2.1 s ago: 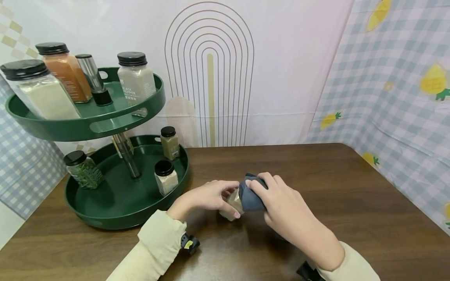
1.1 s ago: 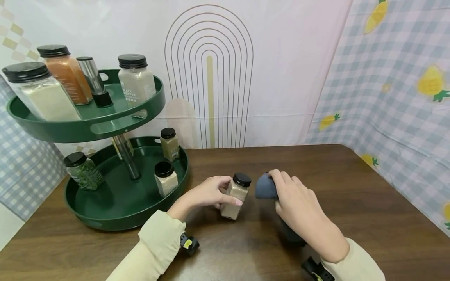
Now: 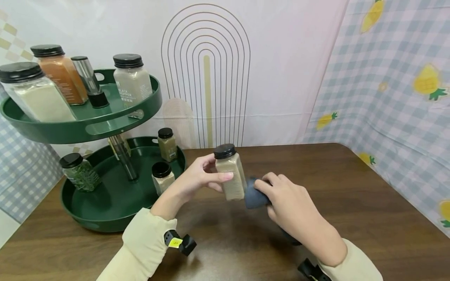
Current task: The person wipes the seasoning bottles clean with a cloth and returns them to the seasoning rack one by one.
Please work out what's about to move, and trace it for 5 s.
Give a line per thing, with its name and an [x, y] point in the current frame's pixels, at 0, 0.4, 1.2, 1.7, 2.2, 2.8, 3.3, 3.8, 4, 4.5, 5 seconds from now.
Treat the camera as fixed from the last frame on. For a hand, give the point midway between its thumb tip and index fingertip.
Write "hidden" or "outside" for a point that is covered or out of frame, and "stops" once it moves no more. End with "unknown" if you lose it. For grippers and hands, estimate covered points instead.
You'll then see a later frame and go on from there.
beige spice jar with black lid: [231, 173] [230, 175] [229, 170] [238, 184] [239, 179] [234, 170] [249, 184] [235, 173] [226, 171] [235, 181] [236, 181]
dark blue-gray cloth: [259, 197] [271, 182] [251, 199] [273, 187] [266, 193] [275, 188] [270, 193] [261, 195] [259, 203] [269, 191] [265, 193]
left hand: [234, 166] [236, 169] [233, 164] [241, 177] [241, 169] [233, 160] [246, 170] [234, 163] [229, 159] [238, 166] [237, 166]
right hand: [265, 193] [272, 175] [260, 195] [274, 169] [264, 177] [273, 176] [272, 171] [261, 185] [259, 194] [268, 170] [264, 177]

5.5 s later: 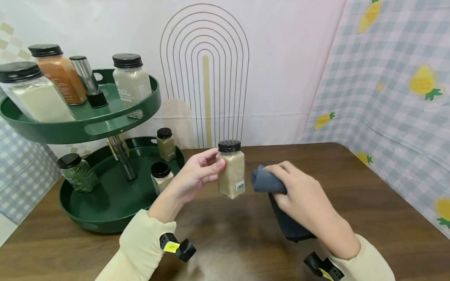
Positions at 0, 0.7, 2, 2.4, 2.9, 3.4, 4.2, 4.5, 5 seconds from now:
beige spice jar with black lid: [231, 170] [234, 176] [231, 173] [234, 172] [243, 187] [232, 175] [245, 183] [244, 181] [230, 166]
dark blue-gray cloth: [273, 193] [261, 194] [255, 199] [274, 191] [266, 195] [257, 204] [271, 190] [270, 191] [270, 195]
left hand: [230, 157] [234, 164] [229, 160] [230, 157] [248, 171] [235, 160] [246, 163] [243, 161] [224, 146]
right hand: [270, 180] [262, 184] [256, 192] [273, 177] [266, 175] [256, 192] [271, 171] [270, 174] [270, 185]

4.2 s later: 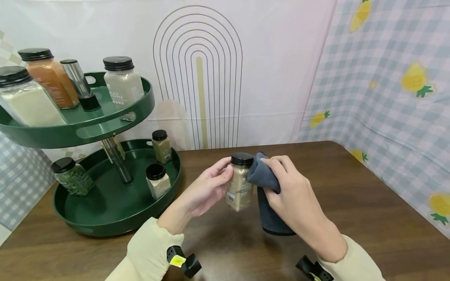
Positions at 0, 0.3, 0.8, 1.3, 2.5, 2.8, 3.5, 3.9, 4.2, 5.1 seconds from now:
beige spice jar with black lid: [240, 183] [239, 182] [225, 166] [238, 182] [236, 183] [234, 178] [238, 184] [234, 179] [224, 175] [232, 178]
dark blue-gray cloth: [265, 190] [264, 190] [265, 194] [263, 188] [256, 186] [251, 190] [266, 192] [260, 203] [254, 211] [260, 196]
left hand: [240, 163] [237, 161] [218, 147] [237, 162] [234, 165] [230, 161] [239, 167] [231, 163] [225, 155] [234, 166]
right hand: [265, 171] [264, 174] [264, 185] [264, 173] [258, 178] [257, 191] [265, 176] [257, 188] [252, 200] [259, 183]

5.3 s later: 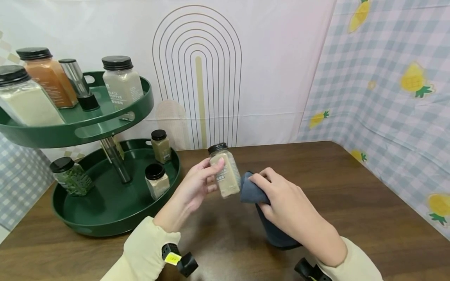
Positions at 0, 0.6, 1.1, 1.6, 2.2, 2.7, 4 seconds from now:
dark blue-gray cloth: [257, 200] [257, 189] [254, 193] [264, 183] [254, 193] [264, 185] [252, 192]
left hand: [225, 161] [221, 160] [216, 159] [216, 160] [215, 158] [215, 155] [217, 158]
right hand: [257, 189] [257, 177] [256, 184] [264, 174] [256, 183] [265, 174] [254, 181]

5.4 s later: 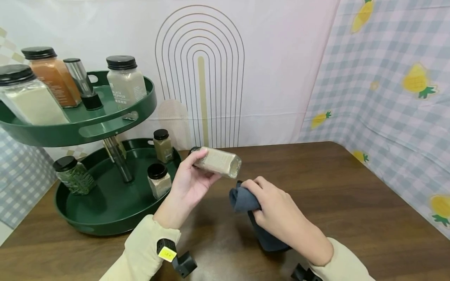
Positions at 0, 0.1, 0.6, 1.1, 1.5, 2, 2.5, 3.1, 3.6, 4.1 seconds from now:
beige spice jar with black lid: [217, 162] [217, 162] [221, 168] [219, 166] [219, 168] [223, 172] [222, 172] [224, 174] [215, 175] [166, 179]
dark blue-gray cloth: [252, 207] [257, 199] [257, 195] [253, 204] [260, 186] [253, 190] [258, 185] [254, 194] [258, 216] [287, 222]
left hand: [209, 150] [208, 151] [217, 157] [212, 153] [216, 155] [221, 159] [220, 159] [220, 160] [219, 160] [178, 162]
right hand: [252, 193] [257, 187] [256, 179] [252, 192] [262, 178] [260, 184] [262, 179] [261, 189] [251, 214] [178, 237]

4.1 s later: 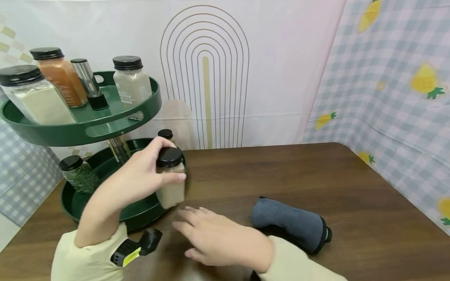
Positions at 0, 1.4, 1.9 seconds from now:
beige spice jar with black lid: [171, 179] [159, 182] [166, 180]
left hand: [183, 162] [167, 169] [169, 167]
right hand: [182, 237] [171, 207] [175, 203]

